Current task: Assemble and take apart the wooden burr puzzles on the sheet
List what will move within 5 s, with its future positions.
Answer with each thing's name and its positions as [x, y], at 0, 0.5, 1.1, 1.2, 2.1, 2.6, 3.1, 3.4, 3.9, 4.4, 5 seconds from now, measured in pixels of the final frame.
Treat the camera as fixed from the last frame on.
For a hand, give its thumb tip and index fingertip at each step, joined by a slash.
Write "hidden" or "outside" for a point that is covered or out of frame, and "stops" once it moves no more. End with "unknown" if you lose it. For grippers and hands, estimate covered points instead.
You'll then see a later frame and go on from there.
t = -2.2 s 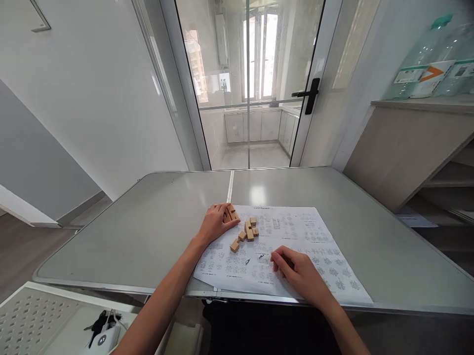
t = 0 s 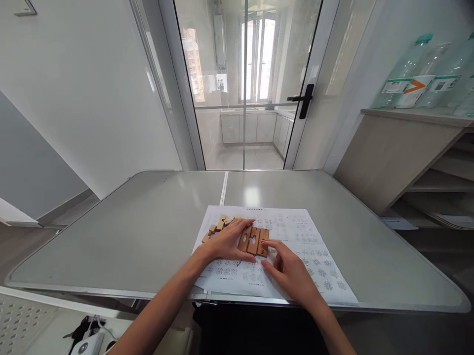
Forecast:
dark wooden slat with oval slot: [244, 238] [243, 238] [247, 233] [247, 234] [251, 234] [254, 237] [256, 237] [257, 237] [257, 241] stops
dark wooden slat with side notch: [263, 242] [265, 249] [269, 243] [269, 242] [268, 244] [273, 245] [275, 243] [273, 244] stops
left hand: [255, 264]/[258, 223] [248, 257]/[252, 223] [257, 254]/[253, 221] [258, 254]/[253, 222] [259, 255]/[256, 222] [260, 259]/[256, 223] [260, 258]/[259, 223] [261, 258]/[260, 224] [261, 264]/[261, 225] [261, 270]/[263, 233] [262, 266]/[262, 229]
right hand: [265, 260]/[261, 246] [263, 264]/[263, 254] [270, 253]/[270, 241] [271, 252]/[270, 242] [274, 245]/[272, 257] [284, 242]/[279, 242] stops

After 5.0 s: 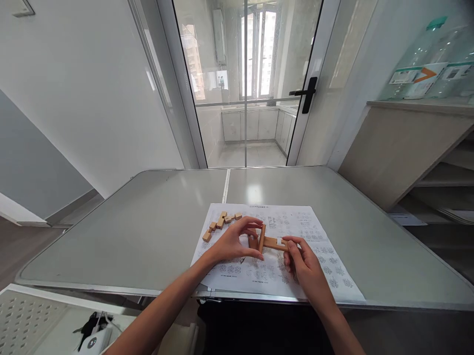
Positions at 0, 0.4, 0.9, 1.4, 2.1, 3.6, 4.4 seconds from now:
dark wooden slat with oval slot: [262, 239] [262, 238] [263, 239] [263, 236] [262, 234] [264, 228] [265, 226]
left hand: [265, 263]/[265, 226] [266, 264]/[258, 243] [266, 262]/[262, 237] [266, 259]/[263, 230] [263, 255]/[264, 221] [267, 243]/[274, 225] [266, 240]/[274, 220]

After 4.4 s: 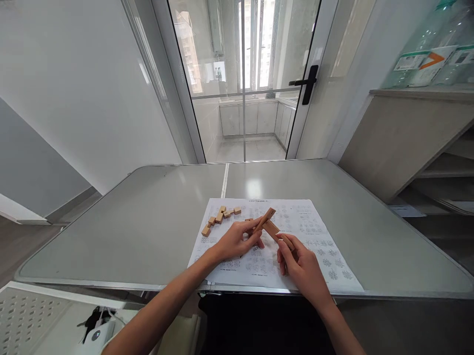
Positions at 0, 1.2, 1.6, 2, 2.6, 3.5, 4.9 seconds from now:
dark wooden slat with oval slot: [264, 220] [264, 222] [266, 222] [268, 223] [276, 231] [276, 229] [261, 212]
dark wooden slat with side notch: [275, 233] [273, 234] [272, 234] [274, 235] [271, 229] [272, 229] [263, 221]
left hand: [264, 234]/[273, 214] [260, 235]/[271, 213] [258, 235]/[272, 216] [262, 237]/[273, 216] [271, 242]/[286, 224] [266, 238]/[281, 222] [256, 220]/[262, 208]
right hand: [279, 241]/[273, 238] [278, 243]/[273, 241] [278, 244]/[272, 241] [279, 242]/[273, 242] [277, 241]/[272, 243] [276, 241]/[271, 246] [266, 243]/[265, 235]

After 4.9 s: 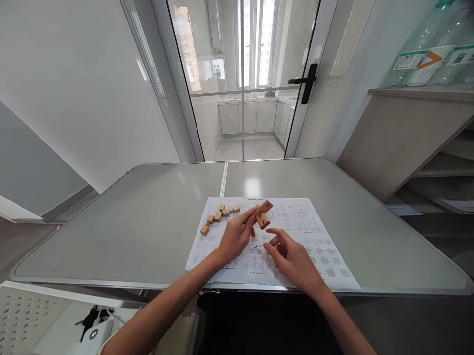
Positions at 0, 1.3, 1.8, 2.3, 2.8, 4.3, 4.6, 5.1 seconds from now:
dark wooden slat with oval slot: [260, 211] [263, 214] [263, 217] [264, 218] [263, 220] [262, 228] [273, 211] [314, 202]
dark wooden slat with side notch: [261, 220] [263, 221] [261, 221] [267, 224] [268, 224] [266, 223] [276, 211] [313, 202]
dark wooden slat with side notch: hidden [280, 210] [274, 213] [272, 216] [275, 217] [274, 222] [279, 213] [311, 205]
left hand: [255, 218]/[261, 207] [251, 221]/[263, 210] [245, 223]/[264, 210] [254, 225]/[264, 210] [259, 224]/[262, 207] [269, 240]/[264, 208] [262, 227]/[255, 202] [256, 226]/[257, 207]
right hand: [264, 241]/[264, 234] [286, 202]/[272, 208] [279, 208]/[270, 206] [274, 215]/[269, 208] [277, 209]/[267, 210] [268, 221]/[262, 215] [284, 203]/[273, 208] [322, 200]/[312, 197]

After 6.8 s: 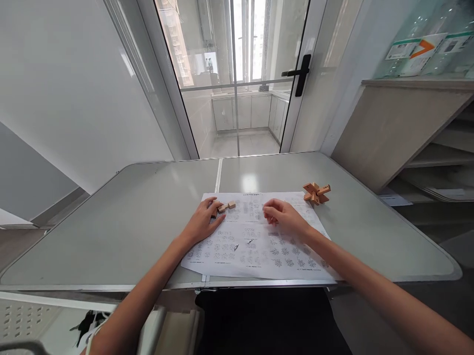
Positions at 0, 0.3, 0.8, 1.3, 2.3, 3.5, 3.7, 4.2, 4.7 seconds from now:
light notched wooden block: hidden hidden hidden [231, 208] [238, 198] stops
light notched wooden block: hidden hidden hidden [237, 205] [243, 214] stops
light notched wooden block: [227, 206] [233, 207] [240, 207] [243, 206] [262, 188] [245, 202] [244, 203] [241, 205] [240, 205]
left hand: [224, 215]/[225, 207] [237, 214]/[238, 205] [245, 222]/[248, 189] [236, 223]/[238, 199] [243, 211]/[240, 189] [248, 214]/[244, 194] stops
right hand: [264, 209]/[266, 213] [249, 215]/[244, 205] [248, 215]/[243, 200] [242, 217]/[242, 200] [266, 181]/[261, 194] [250, 203]/[246, 201] [250, 205]/[248, 202] [249, 209]/[250, 205] [248, 208]/[247, 205]

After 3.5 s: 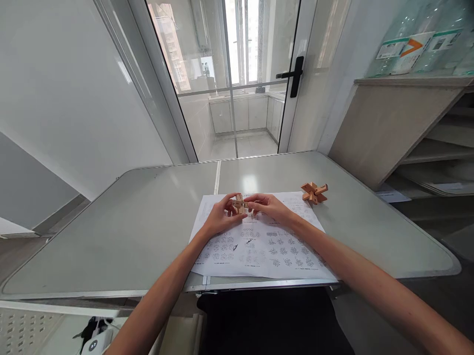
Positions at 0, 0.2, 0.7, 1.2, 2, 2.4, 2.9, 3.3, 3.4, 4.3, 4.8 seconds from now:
light notched wooden block: [239, 202] [239, 202] [239, 201] [239, 201] [239, 202] [239, 201] [236, 199] [226, 191] [226, 191] [232, 200] [236, 204]
light notched wooden block: [240, 217] [240, 217] [240, 217] [240, 217] [240, 217] [240, 217] [240, 217] [240, 211] [240, 211] [258, 192] [254, 196]
light notched wooden block: [243, 204] [242, 205] [239, 207] [237, 207] [237, 207] [237, 206] [236, 204] [228, 196] [228, 196] [236, 197] [241, 206]
left hand: [247, 216]/[242, 196] [247, 216]/[242, 196] [247, 215]/[242, 195] [245, 214]/[240, 193] [246, 214]/[242, 195] [246, 213]/[242, 195] [244, 209]/[238, 194] [234, 199]/[226, 184] [231, 195]/[226, 184] [231, 194]/[236, 193] [237, 201]/[241, 192]
right hand: [248, 205]/[244, 203] [249, 207]/[247, 204] [248, 211]/[248, 207] [247, 210]/[246, 206] [248, 210]/[245, 205] [247, 209]/[244, 204] [246, 209]/[243, 195] [242, 221]/[235, 203] [241, 221]/[234, 206] [256, 188]/[256, 200] [255, 191]/[248, 194]

